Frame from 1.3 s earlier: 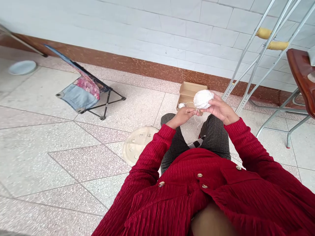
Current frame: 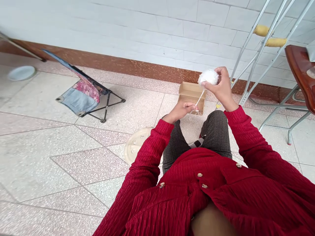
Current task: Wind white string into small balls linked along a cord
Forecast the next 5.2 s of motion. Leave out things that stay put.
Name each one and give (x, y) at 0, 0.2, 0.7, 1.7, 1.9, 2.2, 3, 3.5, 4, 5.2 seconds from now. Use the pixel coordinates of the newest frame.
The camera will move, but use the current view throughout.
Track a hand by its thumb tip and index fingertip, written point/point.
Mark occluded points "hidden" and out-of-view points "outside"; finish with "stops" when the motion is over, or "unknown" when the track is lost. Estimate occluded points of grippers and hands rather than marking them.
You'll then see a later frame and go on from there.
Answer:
white string ball: (209, 78) (202, 98) (200, 104) (206, 94) (211, 82) (200, 115) (205, 96) (203, 110) (209, 87) (199, 112)
loose white string: (200, 98) (195, 108) (195, 109) (196, 110) (202, 103) (194, 107) (200, 109) (201, 108) (201, 107) (193, 107)
left hand: (197, 106)/(198, 110) (196, 106)/(196, 109) (196, 104)/(195, 108) (197, 106)/(197, 110) (202, 112)/(201, 116) (195, 105)/(194, 106) (201, 111)/(200, 115) (198, 106)/(197, 110) (200, 115)/(200, 119) (194, 106)/(193, 108)
right hand: (202, 84)/(208, 74) (198, 101)/(203, 91) (207, 106)/(200, 97) (210, 95)/(207, 87) (205, 89)/(210, 80) (200, 114)/(198, 109) (200, 100)/(207, 91) (209, 113)/(201, 103) (203, 94)/(210, 84) (199, 116)/(198, 108)

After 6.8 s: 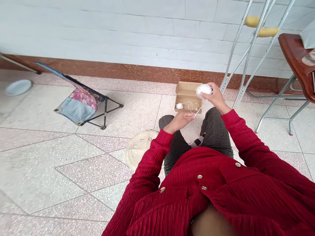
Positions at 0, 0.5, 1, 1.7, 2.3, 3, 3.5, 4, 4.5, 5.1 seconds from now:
white string ball: (204, 91) (194, 117) (207, 90) (203, 89) (198, 109) (196, 117) (203, 94) (197, 111) (199, 104) (197, 109)
loose white string: (197, 112) (191, 107) (198, 110) (195, 105) (193, 106) (191, 108) (196, 111) (194, 112) (191, 114) (195, 122)
left hand: (197, 117)/(196, 121) (192, 107)/(191, 109) (196, 116)/(196, 118) (195, 113)/(195, 116) (193, 108)/(192, 111) (192, 109)/(192, 112) (196, 114)/(196, 115) (192, 106)/(193, 109) (194, 112)/(194, 115) (191, 105)/(191, 107)
right hand: (201, 94)/(205, 87) (198, 119)/(194, 111) (203, 97)/(208, 86) (205, 90)/(204, 85) (204, 113)/(196, 102) (198, 121)/(194, 111) (201, 100)/(205, 89) (204, 114)/(197, 106) (196, 108)/(201, 101) (203, 111)/(195, 99)

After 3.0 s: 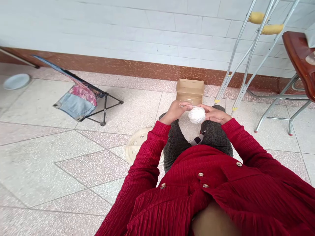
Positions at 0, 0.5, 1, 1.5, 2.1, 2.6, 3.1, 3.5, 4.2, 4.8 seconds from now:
white string ball: (197, 115) (204, 93) (198, 109) (200, 102) (198, 107) (200, 106) (201, 105) (202, 98) (203, 93) (201, 110)
loose white string: (192, 106) (197, 109) (194, 111) (192, 112) (195, 120) (197, 111) (195, 119) (198, 115) (196, 107) (196, 109)
left hand: (193, 107)/(193, 110) (197, 112)/(197, 114) (193, 104)/(193, 107) (195, 111)/(195, 113) (192, 102)/(192, 105) (196, 113)/(195, 116) (196, 108)/(194, 114) (198, 117)/(197, 120) (198, 113)/(196, 117) (196, 105)/(194, 109)
right hand: (199, 119)/(194, 109) (201, 98)/(206, 87) (205, 112)/(198, 104) (197, 107)/(202, 99) (204, 109)/(196, 97) unknown

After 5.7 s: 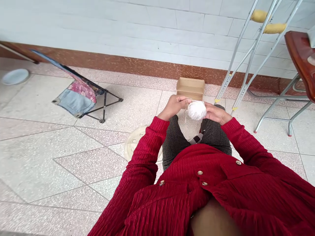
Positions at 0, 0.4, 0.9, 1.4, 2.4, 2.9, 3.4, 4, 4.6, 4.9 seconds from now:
white string ball: (197, 110) (200, 89) (198, 113) (202, 93) (197, 116) (197, 107) (196, 95) (183, 96) stops
loose white string: (186, 115) (194, 109) (191, 108) (196, 108) (189, 110) (194, 119) (193, 111) (190, 117) (195, 120) (196, 119)
left hand: (192, 101)/(192, 104) (197, 110)/(195, 116) (191, 109)/(191, 113) (196, 115)/(196, 118) (193, 109)/(192, 113) (195, 120)/(195, 127) (193, 111)/(192, 116) (192, 115)/(191, 117) (195, 116)/(196, 118) (191, 111)/(192, 113)
right hand: (201, 110)/(197, 105) (204, 85)/(201, 86) (198, 112)/(199, 107) (205, 89)/(204, 88) (198, 112)/(196, 115) (202, 101)/(198, 106) (198, 96)/(198, 98) (191, 120)/(191, 120) (194, 121)/(194, 123) (194, 118)/(193, 121)

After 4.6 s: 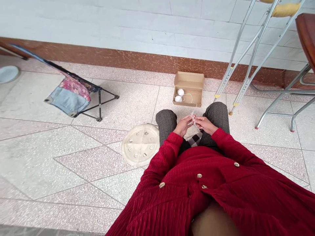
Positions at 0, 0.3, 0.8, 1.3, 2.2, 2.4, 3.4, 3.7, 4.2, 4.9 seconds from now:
loose white string: (193, 119) (195, 118) (194, 115) (199, 114) (198, 111) (196, 113) (196, 109) (198, 104) (202, 100) (195, 109)
left hand: (193, 115)/(194, 116) (188, 110)/(190, 111) (183, 103)/(185, 105) (190, 111)/(189, 114) (197, 111)/(196, 118) (195, 110)/(193, 117) (196, 115)/(194, 118) (194, 117)/(194, 110) (184, 108)/(183, 112) (184, 103)/(184, 105)
right hand: (192, 120)/(192, 122) (192, 117)/(192, 120) (195, 118)/(195, 122) (199, 112)/(198, 116) (197, 111)/(193, 108) (196, 111)/(191, 112) (201, 107)/(197, 104) (205, 97)/(203, 94) (220, 99)/(218, 93) (195, 112)/(196, 117)

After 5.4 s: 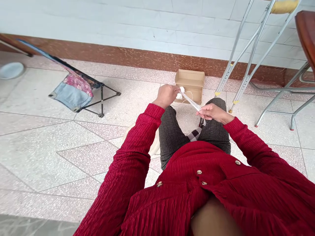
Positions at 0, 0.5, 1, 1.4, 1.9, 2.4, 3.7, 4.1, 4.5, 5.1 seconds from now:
loose white string: (193, 103) (196, 100) (199, 104) (193, 102) (192, 100) (194, 101) (195, 107) (194, 111) (197, 102) (191, 112)
left hand: (178, 91)/(181, 94) (180, 91)/(182, 94) (186, 92)/(189, 97) (182, 91)/(184, 96) (178, 86)/(178, 90) (180, 96)/(181, 98) (196, 107)/(193, 113) (192, 99)/(189, 103) (188, 103)/(188, 109) (188, 107)/(187, 114)
right hand: (198, 112)/(196, 116) (211, 105)/(208, 101) (194, 96)/(192, 95) (192, 105)/(191, 108) (199, 112)/(197, 113) (199, 105)/(196, 104) (196, 115)/(193, 99) (197, 118)/(192, 116) (204, 105)/(198, 104) (198, 127)/(189, 112)

